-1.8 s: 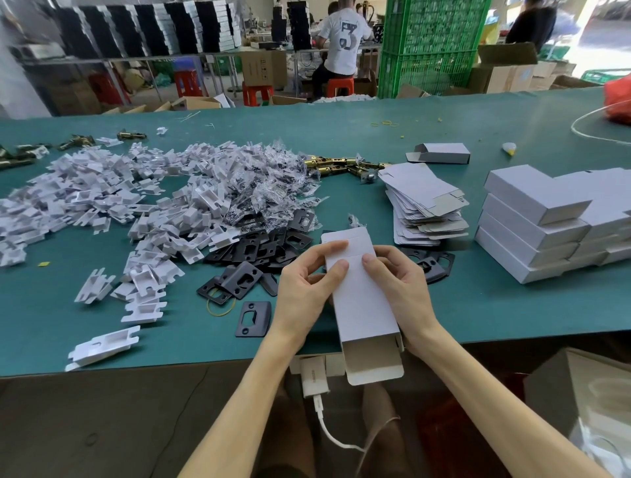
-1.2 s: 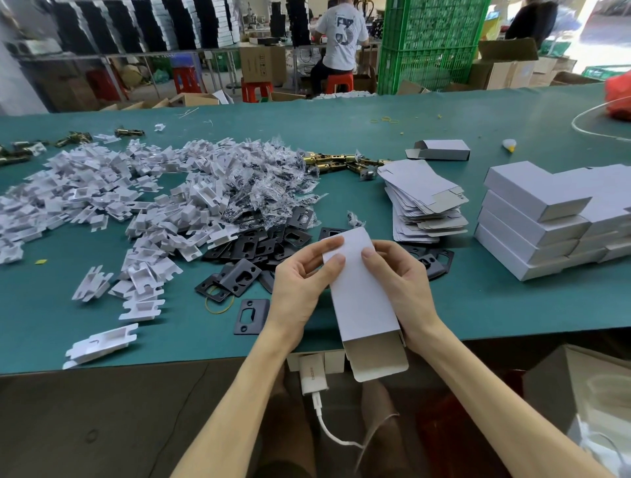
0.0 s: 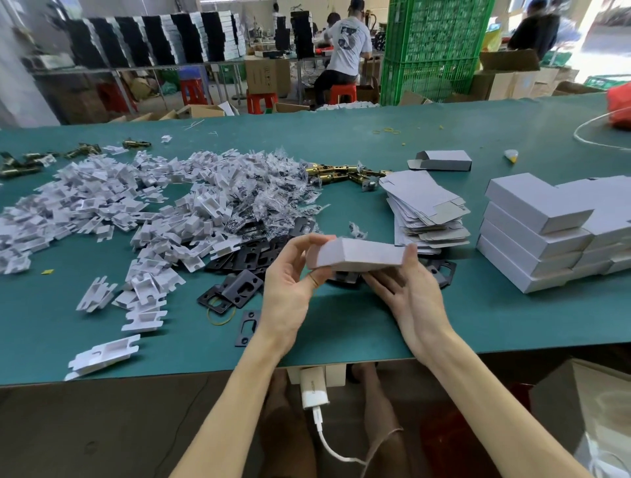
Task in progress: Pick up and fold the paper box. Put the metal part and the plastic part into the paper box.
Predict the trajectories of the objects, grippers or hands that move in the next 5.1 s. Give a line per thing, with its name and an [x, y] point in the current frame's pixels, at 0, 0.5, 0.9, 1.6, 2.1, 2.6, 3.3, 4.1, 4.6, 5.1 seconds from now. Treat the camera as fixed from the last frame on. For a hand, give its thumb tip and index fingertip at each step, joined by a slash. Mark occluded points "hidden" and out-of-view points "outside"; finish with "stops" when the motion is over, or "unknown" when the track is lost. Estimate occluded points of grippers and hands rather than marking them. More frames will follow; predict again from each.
white paper box: [359, 254] [363, 259] [359, 261] [355, 265] [349, 256] [356, 260] [311, 208] [315, 210] [328, 224] [332, 225]
brass door latch: [372, 172] [372, 172] [372, 172] [372, 172] [372, 172] [372, 172] [372, 172] [356, 166] [346, 133] hidden
left hand: [331, 270]/[324, 241] [318, 256]/[316, 238] [303, 249]/[305, 235] [311, 256]/[309, 236] [307, 254]/[311, 237] [319, 251]/[335, 252] [319, 221]/[316, 216] [319, 219]/[320, 217] [338, 244]/[334, 224] [340, 242]/[335, 223]
right hand: [407, 246]/[384, 249] [378, 262]/[377, 261] [375, 268]/[366, 261] [366, 275]/[359, 264] [345, 286]/[344, 276] [341, 288]/[355, 253] [368, 183]/[366, 179] [364, 171]/[368, 167] [341, 115]/[355, 111] [315, 187]/[327, 182]

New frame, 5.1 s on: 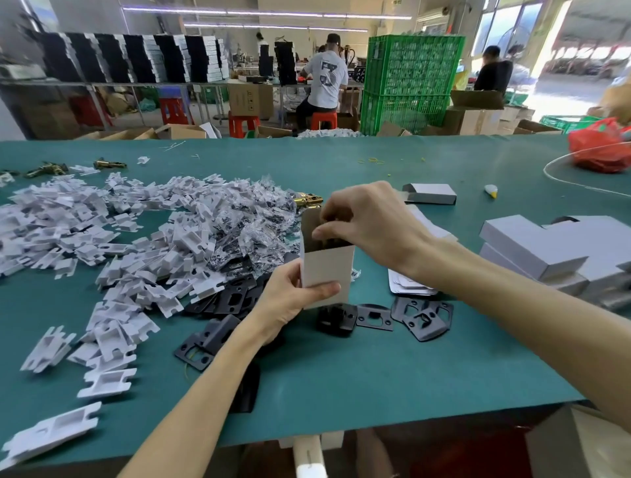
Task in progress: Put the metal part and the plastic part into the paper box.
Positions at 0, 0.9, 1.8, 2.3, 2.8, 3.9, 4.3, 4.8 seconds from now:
white paper box: [327, 266] [280, 284] hidden hidden [293, 321] [294, 295] stops
left hand: [337, 285]/[330, 263] [299, 291]/[303, 277] [293, 307]/[289, 302] unknown
right hand: [313, 229]/[325, 223] [332, 321]/[339, 298] [217, 263]/[197, 243] unknown

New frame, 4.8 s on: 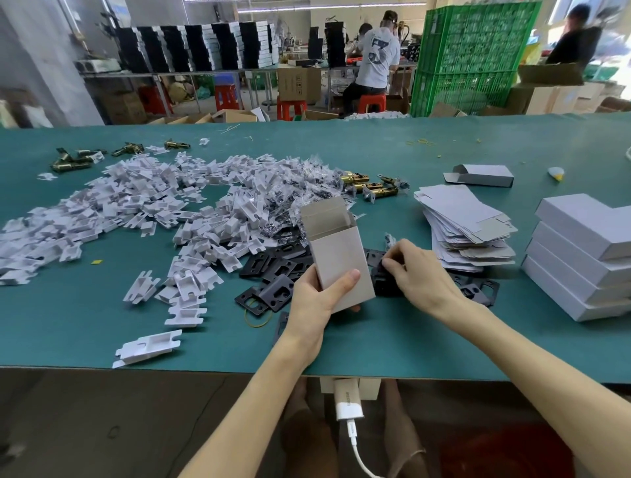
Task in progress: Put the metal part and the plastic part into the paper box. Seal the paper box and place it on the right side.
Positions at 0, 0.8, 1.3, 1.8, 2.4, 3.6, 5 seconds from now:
white paper box: [339, 258] [339, 258] [341, 258] [348, 264] [348, 265] [353, 265] [354, 272]
black metal faceplate: [385, 279] [389, 281] [411, 257] [335, 217] hidden hidden hidden
small clear bag of screws: [389, 239] [389, 239] [389, 239] hidden hidden [353, 191] hidden
left hand: [356, 274]/[346, 263] [355, 274]/[347, 264] [356, 275]/[348, 264] [364, 280]/[354, 265] [364, 278]/[354, 264] [369, 281]/[358, 262] [354, 272]/[331, 231]
right hand: [386, 259]/[388, 263] [378, 266]/[383, 270] [414, 246]/[420, 251] [342, 209]/[338, 203] [348, 232]/[344, 237] [361, 205]/[360, 182] [367, 260]/[365, 235]

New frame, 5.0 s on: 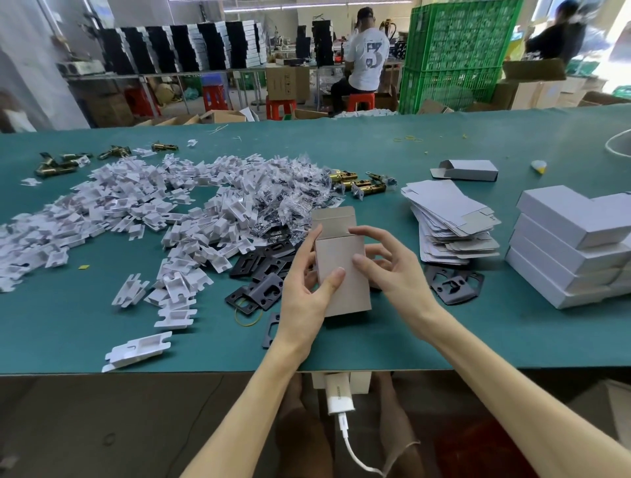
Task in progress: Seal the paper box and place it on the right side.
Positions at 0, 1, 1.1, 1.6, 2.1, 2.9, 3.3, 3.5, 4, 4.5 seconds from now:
white paper box: [341, 268] [355, 309] [358, 309] [359, 304] [355, 300] [360, 301] [339, 288] [339, 288] [340, 285] [487, 200]
left hand: [341, 268]/[318, 229] [336, 259]/[344, 266] [337, 254]/[341, 271] [343, 261]/[352, 257] [332, 256]/[339, 252] [337, 261]/[351, 252] [312, 259]/[327, 252] [315, 260]/[333, 254] [311, 260]/[329, 252] [365, 258]/[372, 257]
right hand: [354, 256]/[351, 232] [355, 273]/[360, 277] [357, 272]/[360, 277] [360, 271]/[362, 276] [361, 274]/[355, 266] [365, 269]/[360, 263] [318, 319]/[345, 259] [323, 317]/[347, 258] [332, 306]/[349, 259] [480, 230]/[497, 186]

